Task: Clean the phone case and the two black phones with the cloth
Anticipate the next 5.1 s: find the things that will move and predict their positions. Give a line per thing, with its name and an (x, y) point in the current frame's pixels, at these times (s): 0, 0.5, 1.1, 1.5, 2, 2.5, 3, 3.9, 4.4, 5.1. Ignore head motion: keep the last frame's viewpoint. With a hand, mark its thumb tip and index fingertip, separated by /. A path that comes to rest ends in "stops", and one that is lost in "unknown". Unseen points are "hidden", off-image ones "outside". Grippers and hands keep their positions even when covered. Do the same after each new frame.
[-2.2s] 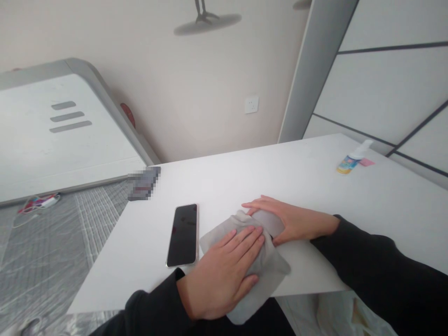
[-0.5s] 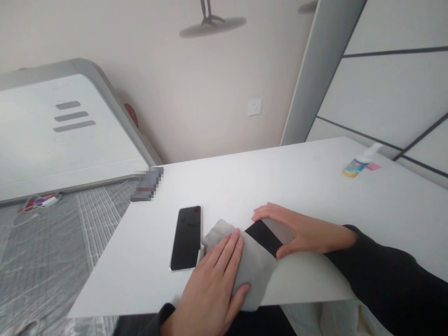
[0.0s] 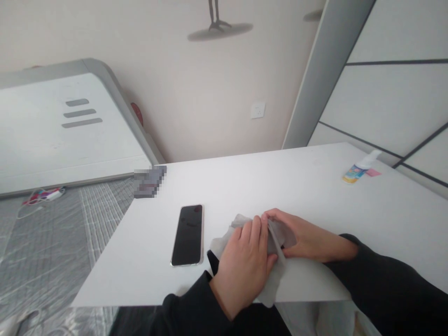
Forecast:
gray cleaning cloth: (255, 254) (241, 261) (241, 265) (264, 251) (260, 258) (238, 264) (250, 267) (270, 256) (241, 259) (240, 261)
black smartphone: (246, 252) (260, 246) (260, 249) (247, 249) (242, 258) (260, 253) (265, 254) (251, 260) (260, 253) (258, 254)
left hand: (274, 256)/(265, 219) (249, 263)/(241, 228) (246, 269)/(241, 228) (279, 252)/(267, 213) (271, 259)/(258, 221) (246, 271)/(241, 232) (264, 270)/(252, 226) (273, 254)/(263, 223) (248, 263)/(242, 232) (251, 264)/(241, 232)
right hand: (276, 252)/(258, 222) (272, 260)/(260, 223) (272, 264)/(262, 228) (276, 256)/(263, 226) (275, 262)/(262, 229) (278, 270)/(268, 235) (279, 267)/(269, 230) (278, 265)/(267, 227) (279, 271)/(266, 228) (279, 270)/(270, 234)

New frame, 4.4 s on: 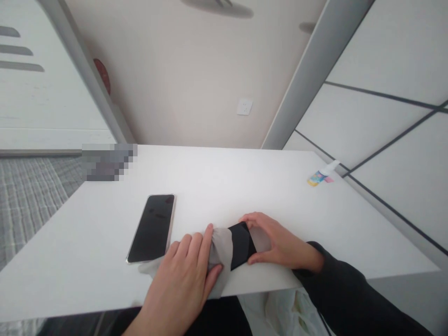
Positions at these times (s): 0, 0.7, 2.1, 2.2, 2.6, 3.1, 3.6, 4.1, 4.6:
gray cleaning cloth: (210, 255) (210, 257) (244, 248) (243, 249) (215, 258) (210, 260) (235, 247) (243, 245) (235, 246)
black smartphone: (230, 248) (228, 249) (222, 253) (221, 252) (235, 245) (232, 246) (220, 250) stops
left hand: (217, 258)/(215, 227) (220, 259)/(214, 227) (253, 243)/(246, 213) (253, 244)/(247, 213) (224, 257)/(217, 227) (217, 259)/(210, 228) (244, 247)/(233, 222) (253, 239)/(247, 219) (243, 243)/(233, 234)
right hand: (245, 266)/(238, 224) (246, 265)/(241, 230) (249, 249)/(251, 220) (250, 248)/(251, 220) (248, 255)/(247, 225) (248, 253)/(246, 228) (250, 249)/(246, 222) (250, 246)/(246, 214) (247, 250)/(244, 222)

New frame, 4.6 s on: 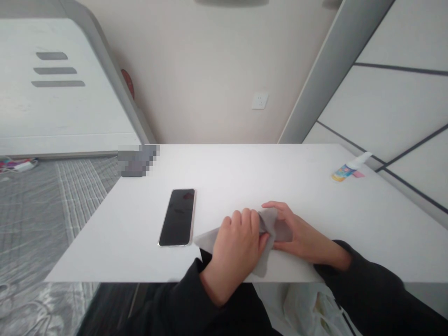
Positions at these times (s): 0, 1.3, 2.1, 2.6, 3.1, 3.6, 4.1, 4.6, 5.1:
gray cleaning cloth: (252, 238) (227, 249) (223, 196) (225, 189) (224, 189) (222, 198) (221, 200) (227, 200) (226, 198)
black smartphone: (238, 241) (250, 241) (235, 214) (241, 211) (242, 212) (241, 222) (238, 230) (240, 232) (245, 222)
left hand: (260, 235)/(250, 227) (208, 251)/(222, 252) (223, 192)/(222, 185) (227, 178)/(224, 186) (222, 175)/(223, 185) (229, 185)/(226, 193) (232, 191)/(232, 193) (231, 189)/(236, 187) (228, 187)/(227, 194)
right hand: (265, 242)/(260, 215) (262, 243)/(259, 227) (233, 227)/(226, 223) (234, 215)/(229, 205) (235, 215)/(230, 207) (234, 226)/(228, 216) (234, 233)/(226, 222) (234, 231)/(227, 220) (234, 223)/(229, 215)

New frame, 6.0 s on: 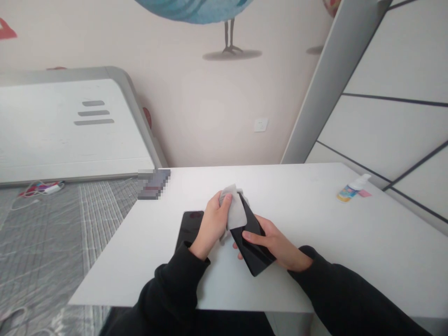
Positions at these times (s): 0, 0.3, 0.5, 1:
gray cleaning cloth: (233, 208) (240, 200) (244, 203) (244, 218)
black smartphone: (249, 233) (252, 221) stops
left hand: (231, 193)/(234, 198) (240, 200)/(244, 195) (243, 199)/(247, 193) (246, 210)/(252, 203)
right hand: (240, 230)/(238, 224) (246, 215)/(243, 202) (254, 210)/(246, 197) (256, 212)/(248, 202)

